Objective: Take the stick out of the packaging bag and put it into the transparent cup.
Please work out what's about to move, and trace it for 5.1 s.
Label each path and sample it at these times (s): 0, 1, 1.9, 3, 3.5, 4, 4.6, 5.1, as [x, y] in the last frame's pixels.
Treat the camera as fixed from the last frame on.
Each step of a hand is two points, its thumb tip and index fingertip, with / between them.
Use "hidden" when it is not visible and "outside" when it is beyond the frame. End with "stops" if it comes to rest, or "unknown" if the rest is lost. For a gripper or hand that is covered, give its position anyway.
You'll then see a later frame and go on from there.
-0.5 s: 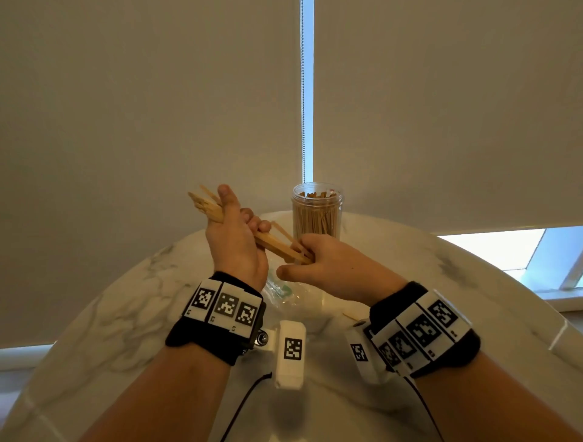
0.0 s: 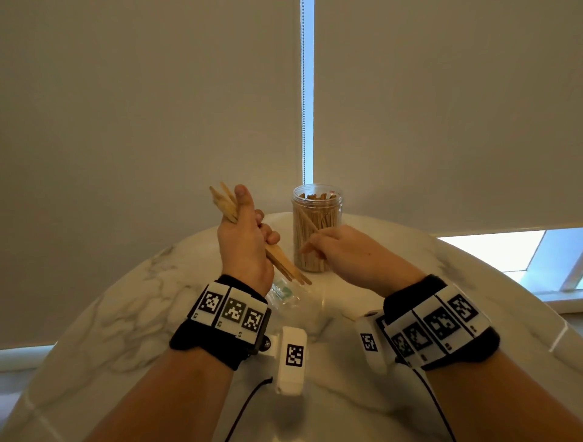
bundle of wooden sticks: [260, 237] [270, 236] [268, 241] [294, 219] [309, 237] [316, 245] [313, 232] [314, 234]
left hand: [245, 184]/[257, 200] [265, 202]/[276, 208] [251, 199]/[264, 207] [314, 196]/[324, 211] [290, 195]/[323, 212] [316, 195]/[325, 229] [296, 200]/[301, 227] [313, 200]/[312, 225]
right hand: [311, 232]/[299, 252] [365, 329]/[367, 322] [300, 229]/[308, 226] [302, 238]/[311, 254] [323, 253]/[336, 261] [312, 259]/[326, 254] [318, 244]/[327, 233] [321, 204]/[333, 238]

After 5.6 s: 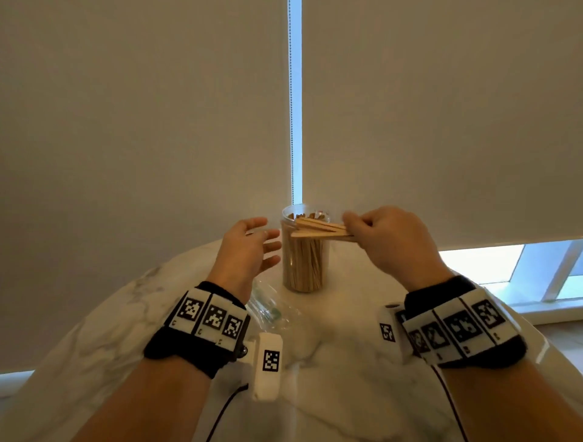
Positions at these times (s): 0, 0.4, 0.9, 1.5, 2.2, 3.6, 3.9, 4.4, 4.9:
bundle of wooden sticks: [337, 231] [325, 202] [313, 205] [315, 206] [317, 208] [314, 229] [311, 234] stops
left hand: [268, 226]/[267, 217] [336, 233]/[280, 198] [326, 237]/[284, 206] stops
right hand: [345, 209]/[362, 247] [324, 172]/[344, 171] [304, 186]/[325, 173] [310, 186]/[326, 176] [308, 188]/[324, 178] [307, 210]/[303, 210] [302, 216]/[298, 214] [299, 204]/[296, 207] [315, 201]/[304, 209]

